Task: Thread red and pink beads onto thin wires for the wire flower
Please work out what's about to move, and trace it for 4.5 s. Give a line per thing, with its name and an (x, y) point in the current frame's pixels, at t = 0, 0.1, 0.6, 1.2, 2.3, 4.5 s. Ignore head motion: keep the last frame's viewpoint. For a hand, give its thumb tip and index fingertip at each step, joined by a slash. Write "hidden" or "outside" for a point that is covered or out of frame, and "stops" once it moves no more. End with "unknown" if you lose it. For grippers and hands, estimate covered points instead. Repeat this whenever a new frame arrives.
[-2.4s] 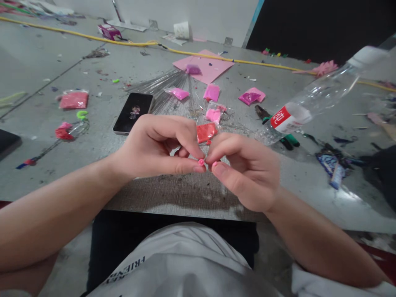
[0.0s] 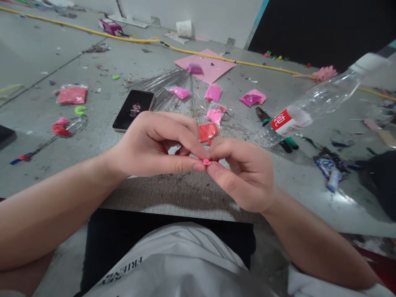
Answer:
small pink flower bud on wire: (207, 163) (206, 163) (204, 165) (202, 166) (202, 162) (176, 142)
left hand: (207, 173)/(208, 167) (207, 173)/(210, 167) (205, 176)/(202, 167) (203, 180)/(200, 169) (204, 178)/(211, 168) (183, 134)/(185, 129)
right hand: (207, 169)/(207, 175) (206, 169)/(207, 175) (206, 171)/(208, 175) (205, 172)/(209, 175) (204, 170)/(210, 173) (218, 138)/(220, 154)

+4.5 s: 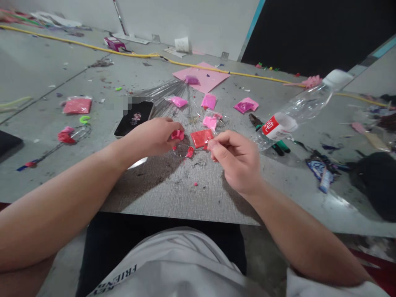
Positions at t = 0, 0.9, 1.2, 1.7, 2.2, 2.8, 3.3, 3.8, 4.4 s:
pink-red clay lump: (178, 134) (194, 137) (193, 140) (189, 131) (178, 130) hidden hidden hidden hidden
left hand: (181, 140)/(183, 135) (195, 146)/(201, 133) (196, 148)/(203, 136) (192, 140)/(194, 128) (184, 137)/(180, 127) (196, 152)/(194, 158) (197, 150)/(195, 158) (196, 154)/(189, 159) (199, 148)/(189, 154)
right hand: (210, 143)/(213, 157) (205, 144)/(202, 143) (205, 147)/(205, 150) (211, 140)/(212, 152) (204, 143)/(202, 148) (198, 153)/(191, 150) (199, 151)/(190, 148) (196, 155)/(196, 151) (195, 151)/(198, 145)

